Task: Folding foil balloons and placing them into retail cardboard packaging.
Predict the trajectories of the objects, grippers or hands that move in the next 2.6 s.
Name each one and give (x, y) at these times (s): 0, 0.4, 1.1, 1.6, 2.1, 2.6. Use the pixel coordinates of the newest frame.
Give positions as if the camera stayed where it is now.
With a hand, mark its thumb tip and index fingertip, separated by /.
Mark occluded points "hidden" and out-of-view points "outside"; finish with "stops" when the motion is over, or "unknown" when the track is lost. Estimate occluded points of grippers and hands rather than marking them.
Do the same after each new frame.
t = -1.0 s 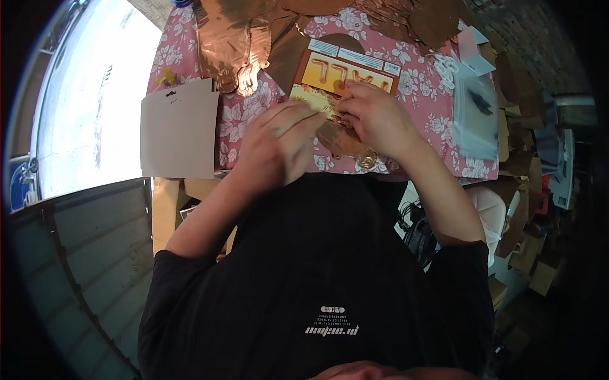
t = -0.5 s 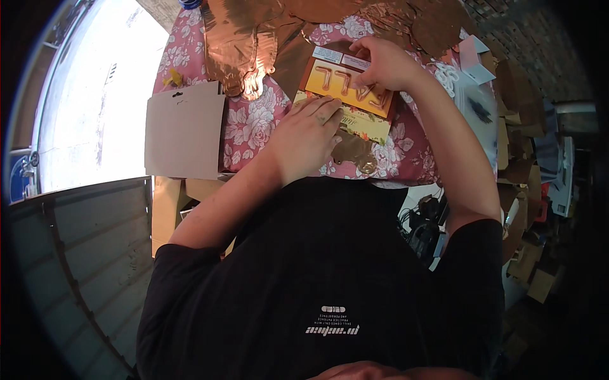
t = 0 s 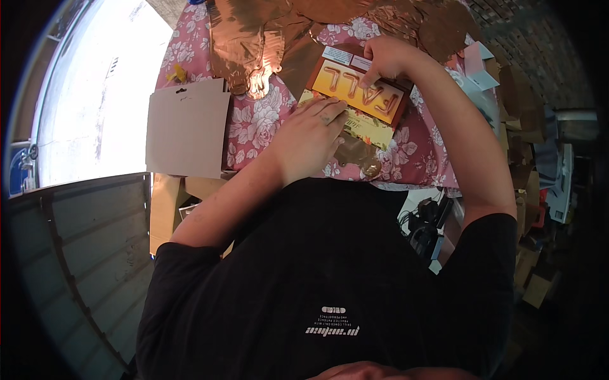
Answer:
FALL printed cardboard card: (354, 97) (361, 93) (372, 141) (361, 137) (355, 146) (359, 142)
folded copper foil balloon: (356, 151) (356, 149) (370, 155) (362, 155) (355, 164) (356, 160)
left hand: (339, 139)/(344, 115) (337, 138)/(346, 116) (355, 150)/(362, 136) (344, 157)/(342, 155) stops
right hand: (367, 87)/(373, 62) (374, 86)/(367, 66) (397, 173)/(395, 169) (399, 141)/(403, 125) (391, 146)/(387, 140) (387, 140)/(372, 135)

